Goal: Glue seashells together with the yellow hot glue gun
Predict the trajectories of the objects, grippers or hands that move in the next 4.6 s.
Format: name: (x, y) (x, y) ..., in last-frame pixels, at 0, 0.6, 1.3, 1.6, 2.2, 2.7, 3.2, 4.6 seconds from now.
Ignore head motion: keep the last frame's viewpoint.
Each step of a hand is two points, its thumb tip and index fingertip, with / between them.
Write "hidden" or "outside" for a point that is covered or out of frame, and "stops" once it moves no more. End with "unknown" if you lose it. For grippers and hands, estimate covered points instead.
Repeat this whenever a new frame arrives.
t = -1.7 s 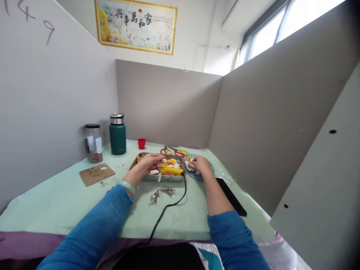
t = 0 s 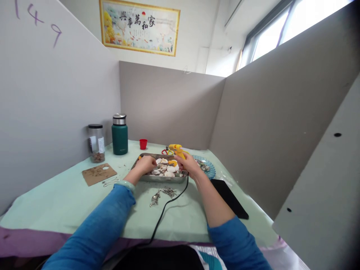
yellow hot glue gun: (177, 149) (178, 150) (178, 150) (177, 153) (169, 161) (179, 151) (186, 148) (181, 151)
left hand: (154, 167)/(156, 167) (150, 170)/(151, 169) (150, 165)/(151, 165) (151, 156)/(152, 154) (156, 154)/(154, 153) (165, 160)/(164, 161) (160, 166)/(162, 167) (158, 171)/(160, 171)
right hand: (175, 156)/(176, 158) (175, 156)/(177, 160) (176, 155)/(179, 161) (174, 158)/(177, 162) (168, 165)/(170, 167) (177, 155)/(179, 158) (183, 151)/(185, 154) (178, 154)/(180, 156)

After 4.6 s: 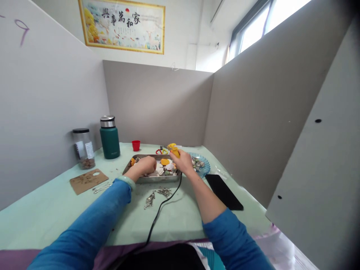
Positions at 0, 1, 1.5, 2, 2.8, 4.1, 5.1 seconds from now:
yellow hot glue gun: (173, 149) (171, 148) (169, 149) (169, 150) (168, 147) (164, 154) (163, 155)
small metal clip: hidden hidden (152, 163) (149, 156) stops
left hand: (152, 172)/(154, 172) (145, 163)/(145, 163) (150, 165)/(150, 164) (148, 159)/(149, 154) (149, 155)/(148, 155) stops
right hand: (171, 153)/(173, 155) (167, 154)/(169, 157) (167, 155)/(169, 159) (166, 156)/(169, 159) (168, 153)/(168, 157) (161, 163)/(163, 165) (161, 163)/(163, 166)

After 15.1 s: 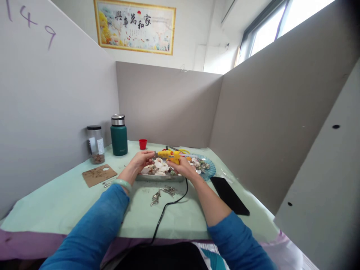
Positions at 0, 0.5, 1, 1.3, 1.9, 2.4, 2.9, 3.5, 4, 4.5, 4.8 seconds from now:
yellow hot glue gun: (170, 155) (167, 163) (160, 171) stops
left hand: (155, 154)/(154, 153) (151, 150)/(148, 150) (153, 151)/(151, 150) (154, 152)/(152, 151) (161, 156)/(160, 155) stops
right hand: (167, 163)/(170, 165) (164, 168)/(167, 167) (177, 173)/(169, 172) (171, 168)/(172, 170) (165, 161)/(165, 159) (164, 158)/(163, 157) (166, 154)/(165, 153) (163, 158)/(163, 155) (165, 159)/(164, 156) stops

